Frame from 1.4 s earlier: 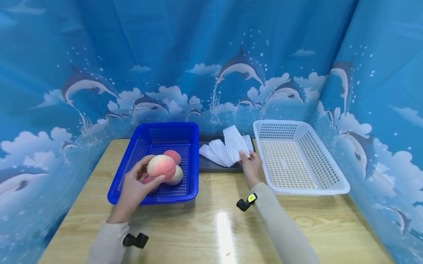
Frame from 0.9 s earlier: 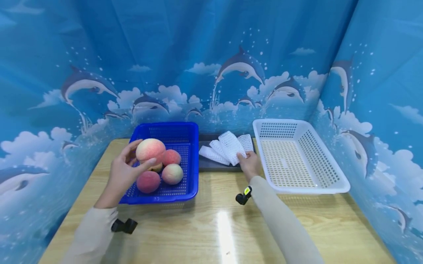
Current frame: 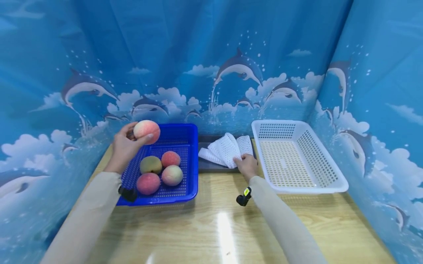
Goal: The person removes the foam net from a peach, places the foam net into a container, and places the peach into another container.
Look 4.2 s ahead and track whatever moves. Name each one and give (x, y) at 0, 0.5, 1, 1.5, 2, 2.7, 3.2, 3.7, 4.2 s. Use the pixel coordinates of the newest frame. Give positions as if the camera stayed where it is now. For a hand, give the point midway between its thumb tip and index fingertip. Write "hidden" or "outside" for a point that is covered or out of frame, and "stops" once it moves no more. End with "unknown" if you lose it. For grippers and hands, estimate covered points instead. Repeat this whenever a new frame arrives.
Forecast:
pink and cream peach: (147, 133) (147, 141) (153, 146) (156, 150) (157, 151) (160, 145) (159, 147) (157, 147) hidden
left hand: (143, 128) (144, 134) (149, 142) (153, 147) stops

